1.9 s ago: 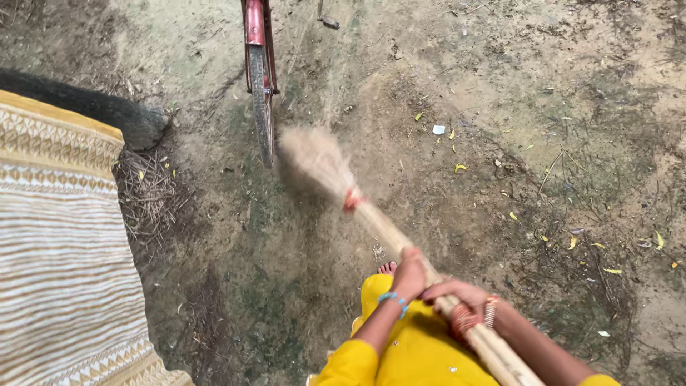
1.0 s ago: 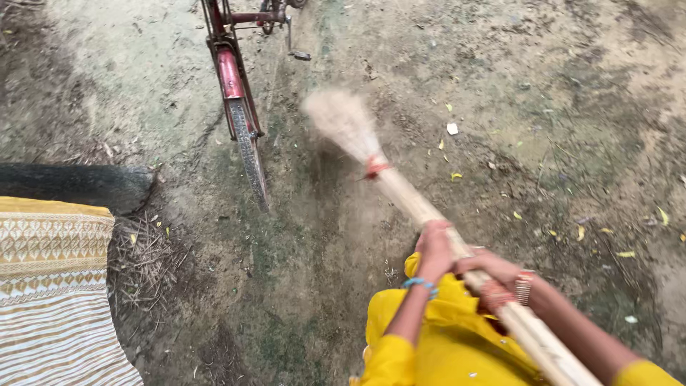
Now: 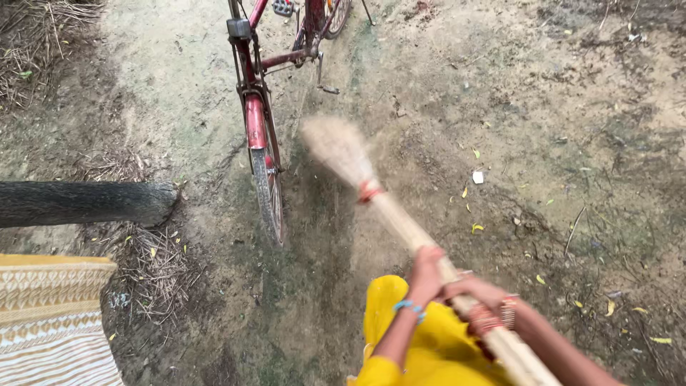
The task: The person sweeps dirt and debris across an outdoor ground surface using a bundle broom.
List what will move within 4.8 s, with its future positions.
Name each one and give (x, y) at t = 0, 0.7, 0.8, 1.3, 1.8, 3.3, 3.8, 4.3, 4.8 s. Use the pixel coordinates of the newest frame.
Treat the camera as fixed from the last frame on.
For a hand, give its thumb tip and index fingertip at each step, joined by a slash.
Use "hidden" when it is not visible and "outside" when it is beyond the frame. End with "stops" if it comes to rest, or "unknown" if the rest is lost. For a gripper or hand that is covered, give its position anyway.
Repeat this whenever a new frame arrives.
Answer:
bundle broom with red ties: (405, 227) (442, 184) (420, 180) (390, 176) (411, 132) (409, 65) (408, 86) (454, 153) outside
left hand: (437, 257)/(441, 255) (463, 223)/(468, 224) (447, 222)/(451, 222) (411, 201)/(413, 206) (418, 162)/(426, 156) (413, 86)/(416, 89) (406, 114)/(411, 115) (442, 178)/(448, 158) outside
right hand: (446, 295)/(450, 296) (459, 252)/(461, 255) (439, 248)/(443, 252) (399, 218)/(402, 226) (409, 174)/(411, 176) (416, 99)/(424, 97) (384, 138)/(397, 144) (397, 201)/(426, 205) outside

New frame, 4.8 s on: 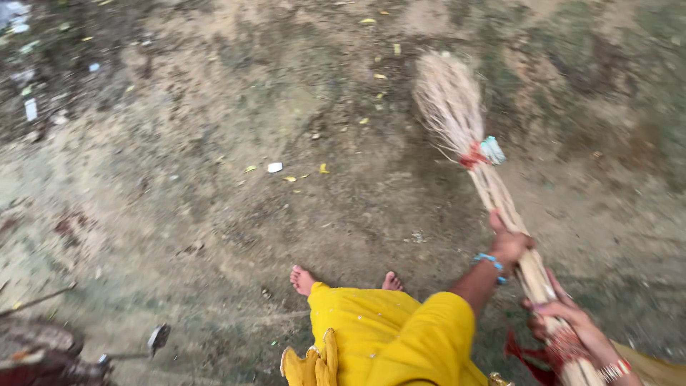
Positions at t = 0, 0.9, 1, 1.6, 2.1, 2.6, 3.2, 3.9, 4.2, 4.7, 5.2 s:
bundle broom with red ties: (499, 206) (474, 194) (504, 191) (409, 151) (516, 160) (467, 106) (452, 109) (533, 42) (431, 47) outside outside
left hand: (531, 241)/(493, 211) (495, 233)/(467, 204) (519, 230)/(488, 202) (427, 190)/(399, 170) (518, 181)/(495, 164) (487, 141)/(459, 131) (462, 126)/(436, 123) (538, 56)/(508, 54) (441, 66)/(418, 69) (502, 21)/(474, 20) (449, 16)/(430, 19)
right hand: (544, 310)/(543, 271) (514, 284)/(518, 262) (534, 278)/(541, 260) (434, 208)/(440, 189) (516, 205)/(520, 200) (512, 171)/(512, 144) (480, 140)/(477, 126) (545, 62)/(548, 66) (466, 62)/(459, 52) (519, 2)/outside (472, 6)/outside

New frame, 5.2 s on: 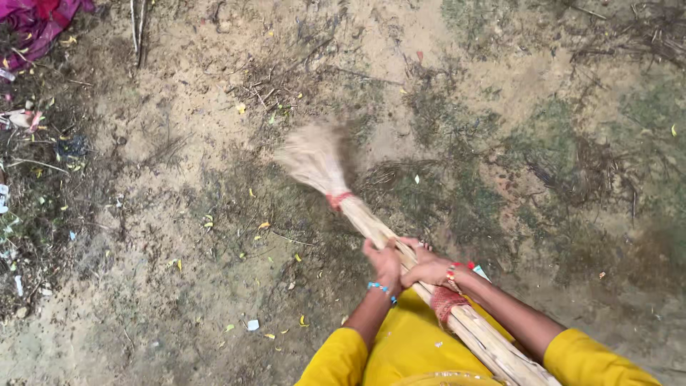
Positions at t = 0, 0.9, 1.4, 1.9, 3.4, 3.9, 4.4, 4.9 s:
bundle broom with red ties: (377, 233) (426, 182) (442, 134) (387, 140) (410, 32) (354, 49) (385, 17) (335, 14)
left hand: (395, 236)/(377, 232) (439, 201)/(418, 195) (457, 152)/(433, 151) (400, 154)/(386, 155) (419, 50)/(402, 60) (378, 63)/(360, 79) (391, 30)/(395, 35) (371, 39)/(352, 53)
right hand: (407, 279)/(405, 247) (458, 218)/(446, 186) (477, 169)/(469, 137) (418, 166)/(408, 145) (432, 53)/(425, 36) (412, 46)/(386, 31) (412, 26)/(398, 11) (390, 5)/outside

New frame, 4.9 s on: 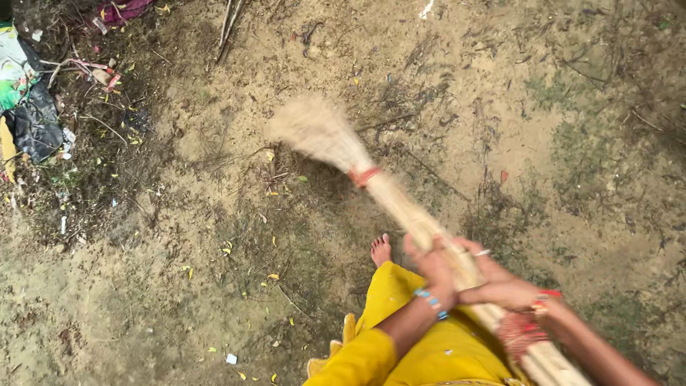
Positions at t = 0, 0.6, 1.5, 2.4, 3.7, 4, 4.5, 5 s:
bundle broom with red ties: (407, 212) (365, 202) (386, 152) (381, 108) (342, 24) (344, 33) (287, 33) outside
left hand: (438, 239)/(413, 235) (383, 219)/(387, 216) (408, 164)/(393, 168) (405, 117)/(390, 124) (378, 41)/(357, 57) (358, 41)/(359, 46) (326, 46)/(311, 66) outside/(361, 6)
right hand: (460, 299)/(450, 237) (402, 262)/(388, 221) (410, 192)/(405, 163) (423, 141)/(410, 132) (380, 55)/(375, 20) (366, 63)/(364, 55) (330, 43)/(316, 20) outside

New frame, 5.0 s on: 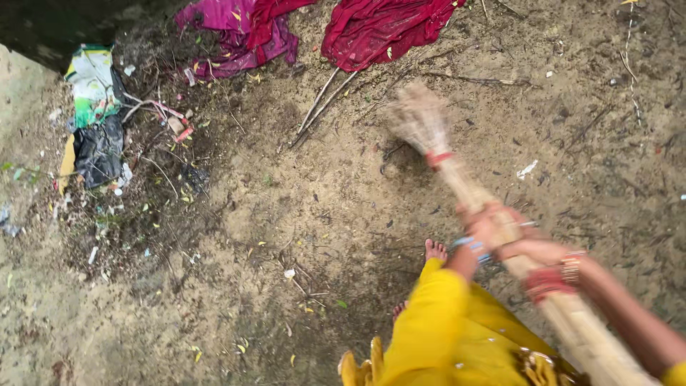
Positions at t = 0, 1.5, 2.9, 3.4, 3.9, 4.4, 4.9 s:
bundle broom with red ties: (475, 200) (436, 151) (382, 116) (310, 145) (314, 109) (272, 61) (273, 89)
left hand: (489, 212)/(473, 209) (457, 172)/(433, 178) (406, 134)/(391, 139) (348, 140)/(341, 153) (334, 110)/(324, 126) (306, 60)/(297, 89) (298, 85)/(293, 102)
right hand: (497, 256)/(492, 218) (505, 207)/(480, 159) (420, 139)/(402, 115) (374, 146)/(348, 131) (358, 116)/(361, 123) (320, 39)/(289, 31) (316, 69)/(295, 73)

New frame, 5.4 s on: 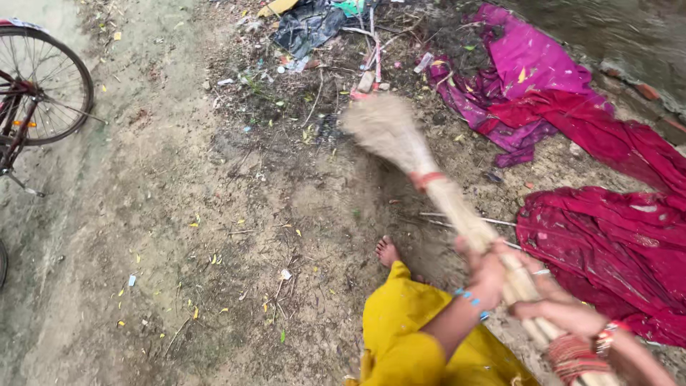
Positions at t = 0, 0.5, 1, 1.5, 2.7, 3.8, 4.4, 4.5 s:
bundle broom with red ties: (462, 217) (379, 245) (414, 201) (386, 185) (327, 172) (372, 76) (339, 55) (340, 57)
left hand: (472, 245)/(448, 239) (405, 253)/(385, 254) (421, 220)/(406, 222) (422, 201)/(396, 205) (360, 175)/(342, 189) (384, 81)/(371, 102) (361, 48)/(349, 73) (355, 49)/(346, 75)
right hand: (513, 315)/(506, 258) (432, 309)/(412, 260) (443, 257)/(429, 217) (441, 250)/(428, 205) (379, 201)/(361, 166) (416, 85)/(395, 79) (388, 41)/(366, 39) (381, 45)/(362, 42)

